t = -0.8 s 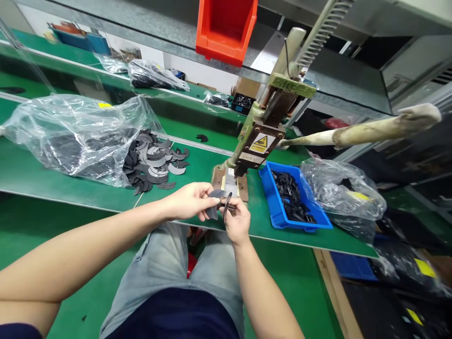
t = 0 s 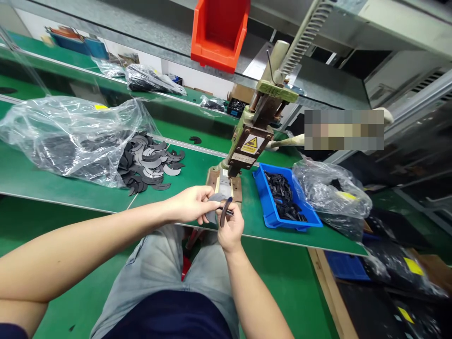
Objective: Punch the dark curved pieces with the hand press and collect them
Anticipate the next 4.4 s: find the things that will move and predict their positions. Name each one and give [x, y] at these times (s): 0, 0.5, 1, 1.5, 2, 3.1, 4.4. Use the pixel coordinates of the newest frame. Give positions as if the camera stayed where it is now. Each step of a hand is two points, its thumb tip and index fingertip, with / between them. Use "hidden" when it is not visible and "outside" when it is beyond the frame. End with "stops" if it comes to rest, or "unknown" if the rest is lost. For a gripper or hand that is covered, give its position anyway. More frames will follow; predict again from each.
dark grey curved piece: [221, 208] [217, 206] [217, 209] [234, 211] hidden [272, 156] [272, 156]
small black plastic part: hidden hidden hidden hidden hidden [289, 195] [223, 215]
left hand: [228, 206]/[215, 206] [221, 199]/[210, 200] [220, 205]/[205, 206] [214, 205]/[204, 210] [208, 214]/[201, 219] [207, 217]/[200, 220] [221, 222]/[218, 216]
right hand: [219, 210]/[220, 209] [219, 212]/[218, 206] [219, 217]/[216, 214] [240, 208]/[238, 207] [280, 145]/[284, 145] [285, 193]/[286, 191] [230, 226]/[226, 211]

